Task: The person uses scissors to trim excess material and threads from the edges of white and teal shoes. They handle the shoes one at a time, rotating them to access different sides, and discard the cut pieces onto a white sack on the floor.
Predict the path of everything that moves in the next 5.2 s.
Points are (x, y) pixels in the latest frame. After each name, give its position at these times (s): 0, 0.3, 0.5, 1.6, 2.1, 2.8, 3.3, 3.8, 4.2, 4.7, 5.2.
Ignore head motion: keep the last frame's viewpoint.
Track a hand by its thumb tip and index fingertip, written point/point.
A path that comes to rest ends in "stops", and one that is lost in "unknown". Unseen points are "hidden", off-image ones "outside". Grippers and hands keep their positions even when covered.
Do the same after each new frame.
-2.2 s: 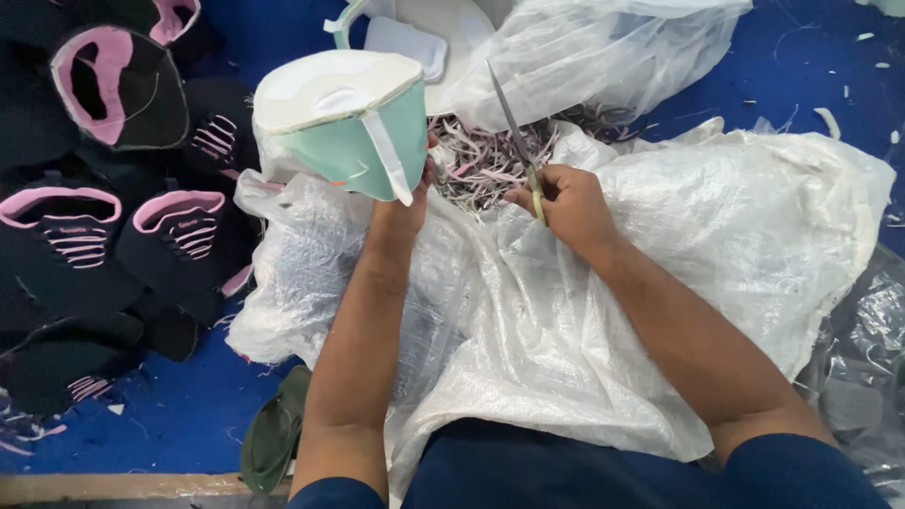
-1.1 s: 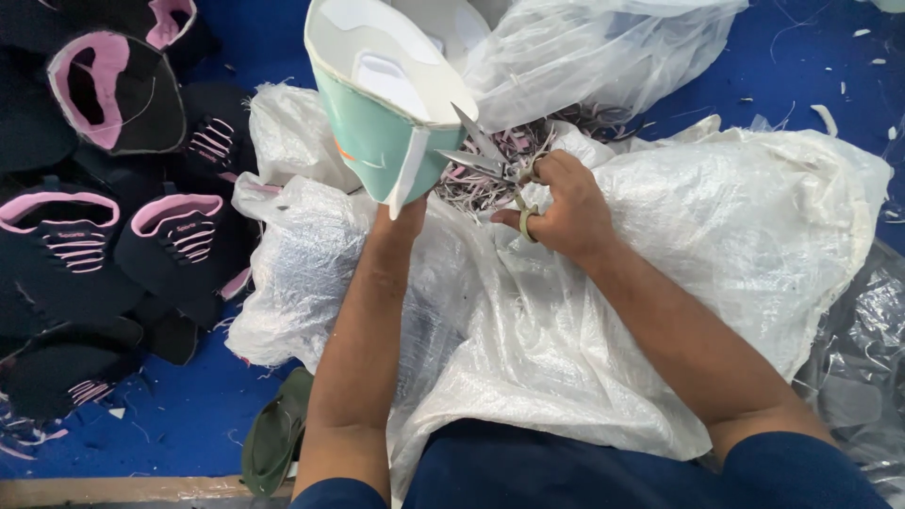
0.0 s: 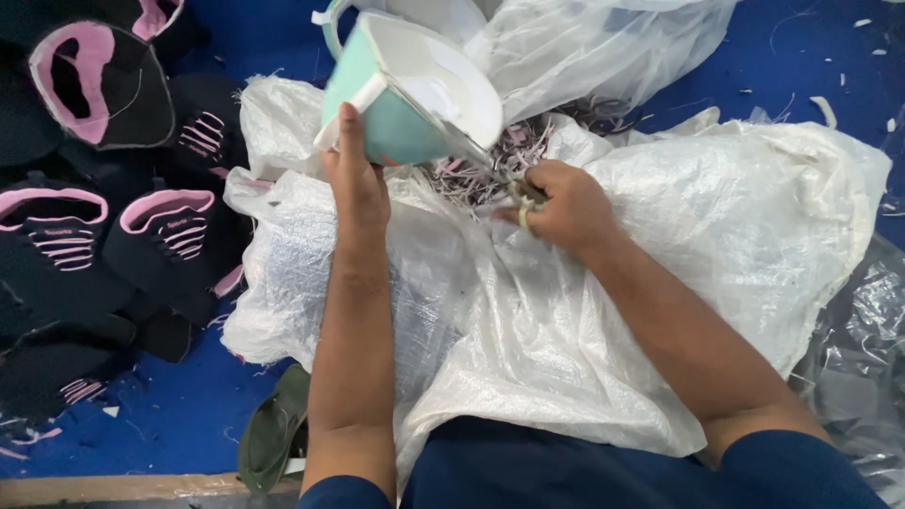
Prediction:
metal scissors with brass handles: (502, 177) (503, 179) (515, 178) (511, 151) (523, 137) (523, 144) (510, 144) (486, 175) (509, 148) (572, 106) (559, 109)
white and teal shoe upper: (410, 92) (406, 89) (432, 95) (448, 102) (323, 75) hidden hidden hidden hidden hidden hidden
translucent white plastic bag: (608, 51) (608, 51) (608, 51) (608, 51) (608, 51) (608, 51) (608, 51) (608, 51) (608, 51) (630, 40) outside
left hand: (343, 112)/(359, 92) (364, 119)/(374, 103) (400, 125)/(413, 114) (409, 133)/(416, 114) (300, 173)/(212, 202) (435, 129)/(421, 108) (501, 200)/(503, 167) (514, 186)/(513, 161) (515, 212)/(513, 172) (522, 123)/(522, 96) outside
right hand: (495, 224)/(537, 206) (494, 235)/(528, 199) (501, 213)/(541, 205) (501, 199)/(535, 190) (508, 186)/(537, 180) (506, 183)/(537, 180) (507, 185)/(526, 179) (510, 209)/(521, 192) (514, 187)/(527, 176) (545, 145)/(541, 159) (538, 152)/(539, 163)

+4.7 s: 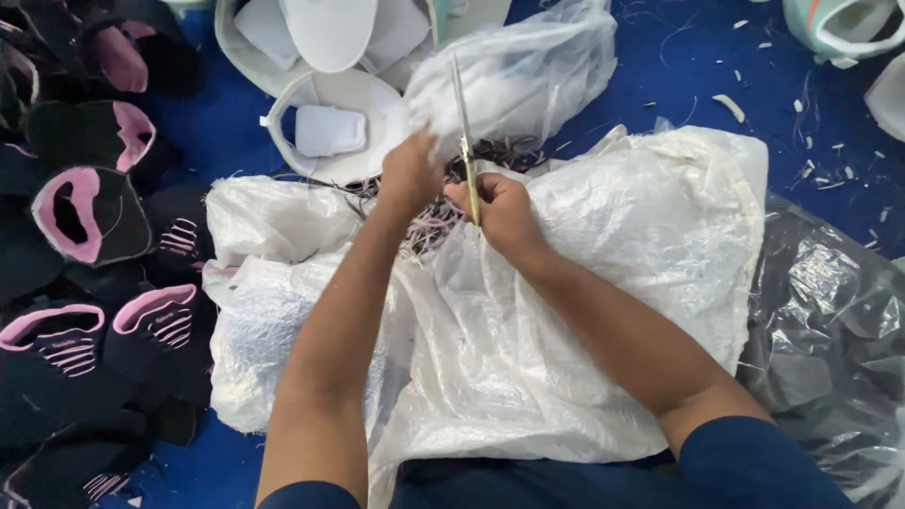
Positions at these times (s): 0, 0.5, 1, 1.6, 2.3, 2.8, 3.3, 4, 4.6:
metal scissors with brass handles: (467, 148) (458, 153) (424, 188) (426, 218) (426, 219) (421, 215) (437, 208) (410, 213) (386, 210)
translucent white plastic bag: (512, 78) (269, 59) (32, 503) hidden hidden hidden hidden hidden hidden
white and teal shoe upper: hidden hidden hidden hidden hidden hidden hidden (782, 170) (653, 78)
white and teal shoe upper: hidden hidden hidden hidden hidden hidden hidden (513, 18) (525, 202)
white and teal shoe upper: hidden hidden hidden hidden hidden hidden hidden outside (590, 36)
left hand: (444, 168)/(439, 145) (160, 125)/(126, 103) (184, 383)/(140, 371) (417, 214)/(421, 199) (450, 218)/(461, 218) (447, 214)/(459, 216) (459, 223)/(465, 221) (439, 227)/(447, 226) (412, 207)/(428, 201)
right hand: (451, 187)/(455, 199) (448, 194)/(456, 203) (431, 225)/(446, 220) (451, 240)/(448, 225) (631, 169)/(648, 152) unknown

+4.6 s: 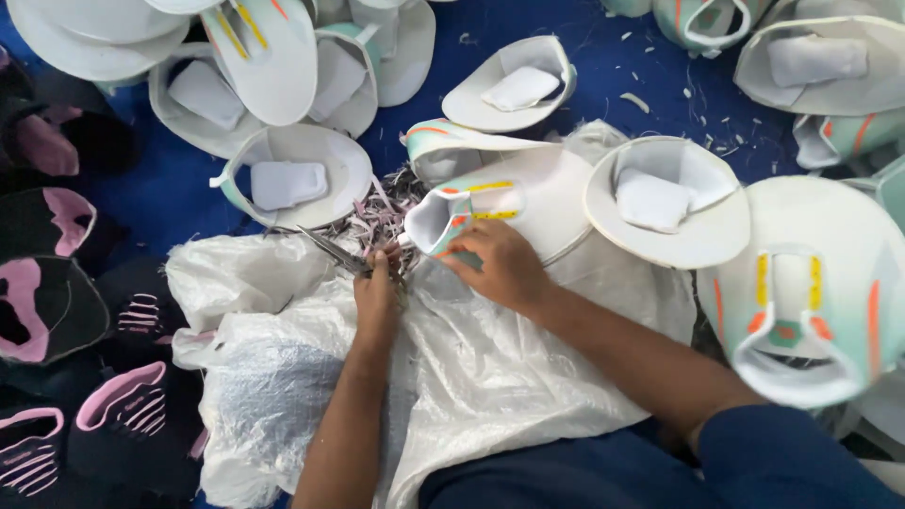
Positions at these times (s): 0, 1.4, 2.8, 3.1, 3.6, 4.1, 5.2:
metal scissors with brass handles: (353, 263) (365, 255) (347, 268) (350, 269) (356, 268) (361, 263) (440, 151)
white and teal shoe upper: hidden hidden (394, 235) (349, 206) (349, 206) (349, 206) (432, 99)
white and teal shoe upper: (502, 205) (330, 170) stops
left hand: (378, 256)/(392, 248) (387, 256)/(399, 250) (368, 256)/(373, 244) (372, 257)/(379, 247) (378, 258)/(386, 248) (381, 255)/(392, 248) (424, 240)/(415, 213)

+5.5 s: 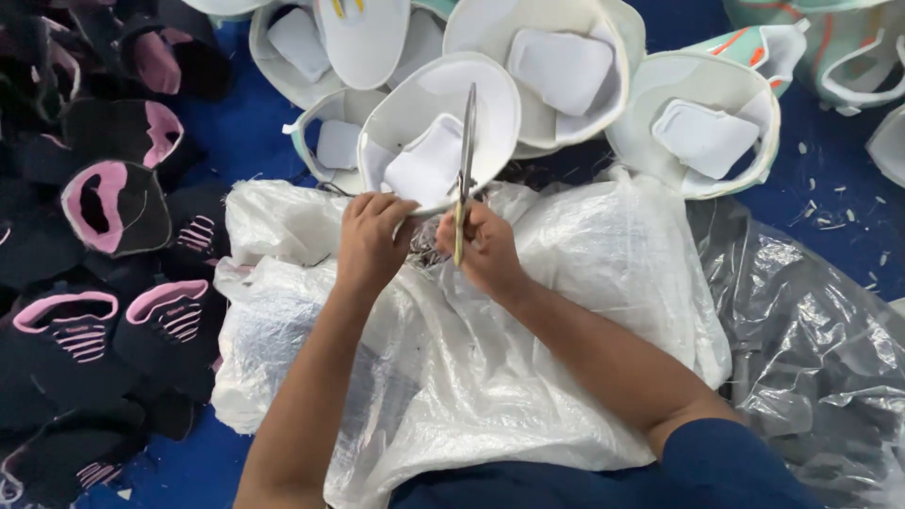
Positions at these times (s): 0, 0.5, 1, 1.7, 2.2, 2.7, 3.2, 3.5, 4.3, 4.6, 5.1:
metal scissors with brass handles: (464, 177) (483, 257) (477, 204) (449, 207) (514, 123) (570, 131) (495, 150) (452, 198) (439, 192) (423, 208) (425, 207)
white and teal shoe upper: (438, 134) (323, 162) (222, 189) (256, 229) (206, 262) (346, 164) (291, 222) (287, 247) (133, 236) (126, 232) (165, 224)
left hand: (414, 221)/(413, 207) (392, 232)/(393, 218) (387, 228)/(379, 217) (324, 206)/(349, 216) (308, 204)/(370, 187) (339, 212)/(396, 211) (382, 213)/(388, 191) (429, 242)/(417, 201) (329, 209)/(331, 177) (293, 206)/(283, 181) (318, 202)/(299, 183)
right hand: (448, 225)/(450, 221) (482, 281)/(450, 275) (465, 234)/(465, 249) (440, 242)/(445, 256) (471, 188)/(482, 163) (523, 142)/(515, 118) (460, 210)/(458, 196) (452, 221)/(438, 221) (431, 232)/(447, 218) (434, 240)/(454, 213) (444, 225)/(457, 214)

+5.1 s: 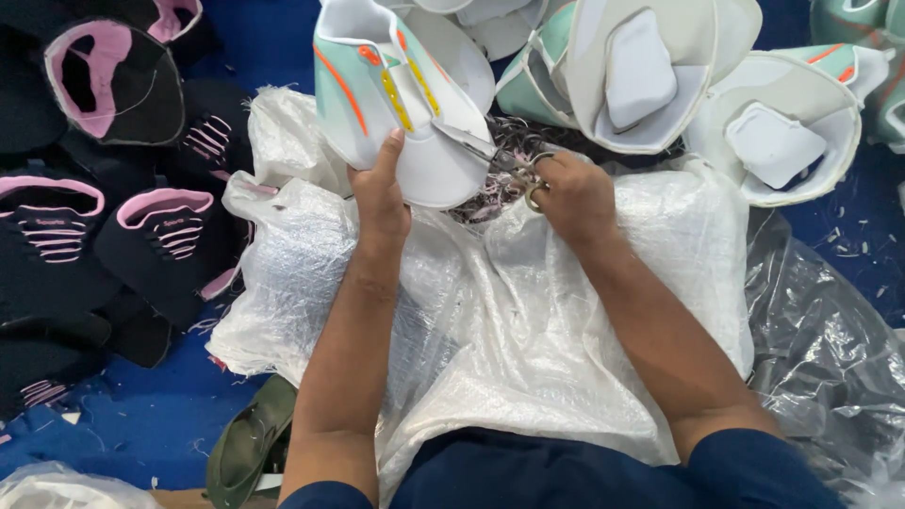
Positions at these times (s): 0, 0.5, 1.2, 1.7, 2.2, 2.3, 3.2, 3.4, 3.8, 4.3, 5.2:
metal scissors with brass handles: (506, 164) (532, 144) (554, 143) (535, 155) (515, 170) (500, 175) (494, 175) (509, 157) (501, 171) stops
white and teal shoe upper: (403, 102) (408, 105) (427, 107) (473, 139) (388, 100) (387, 100) (391, 102) (388, 102) (394, 103) (403, 112) (392, 111)
left hand: (399, 133)/(373, 107) (398, 136)/(373, 110) (408, 153)/(396, 114) (494, 189)/(474, 141) (416, 154)/(389, 123) (415, 155)/(388, 123) (430, 156)/(405, 128) (428, 153)/(400, 126) (429, 156)/(401, 125) (410, 147)/(386, 123) (436, 154)/(402, 127)
right hand: (522, 187)/(539, 178) (516, 187)/(547, 182) (518, 191)/(532, 171) (521, 194)/(511, 175) (502, 202)/(534, 192) (503, 212)/(534, 195) (503, 205)/(532, 198) (501, 200)/(537, 194) (503, 207)/(536, 194) (513, 203)/(538, 191) (516, 196)/(536, 193)

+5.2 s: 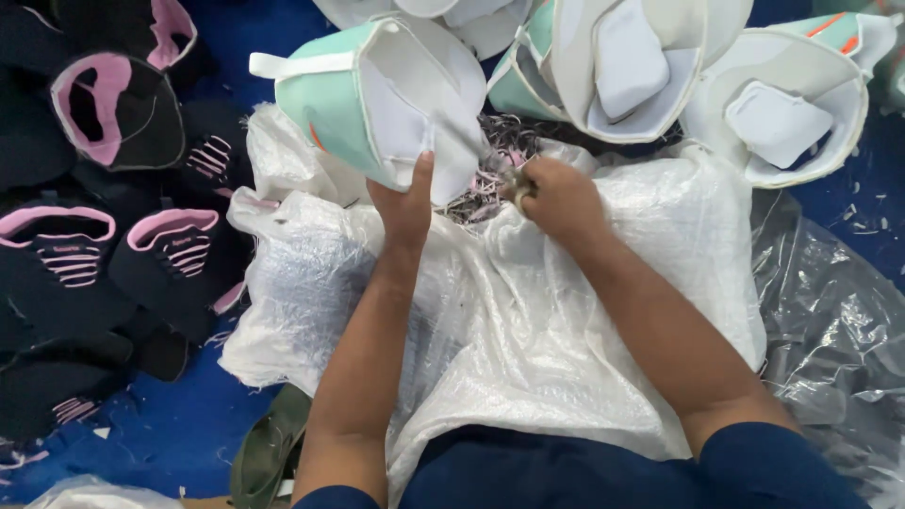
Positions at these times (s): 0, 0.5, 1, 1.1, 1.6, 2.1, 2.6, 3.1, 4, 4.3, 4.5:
metal scissors with brass handles: (498, 165) (496, 164) (512, 139) (524, 140) (595, 106) (549, 130) (545, 124) (535, 133) (479, 189) (470, 203) (471, 201)
white and teal shoe upper: (379, 110) (373, 103) (392, 103) (408, 104) (520, 153) (500, 166) (486, 167) (480, 172) (356, 129) (379, 149) (391, 150)
left hand: (427, 151)/(391, 126) (422, 148)/(391, 124) (438, 151)/(407, 126) (450, 159)/(424, 131) (505, 227)/(487, 141) (496, 211)/(481, 163) (429, 161)/(441, 142) (424, 164)/(413, 144) (284, 158)/(308, 131) (299, 150)/(331, 132) (310, 145)/(345, 130)
right hand: (510, 188)/(531, 184) (506, 181)/(530, 177) (512, 171)/(534, 171) (512, 168)/(528, 166) (563, 147)/(531, 131) (527, 176)/(507, 162) (520, 182)/(519, 180) (511, 187)/(506, 178) (482, 240)/(498, 204) (495, 249)/(504, 205) (495, 246)/(499, 209)

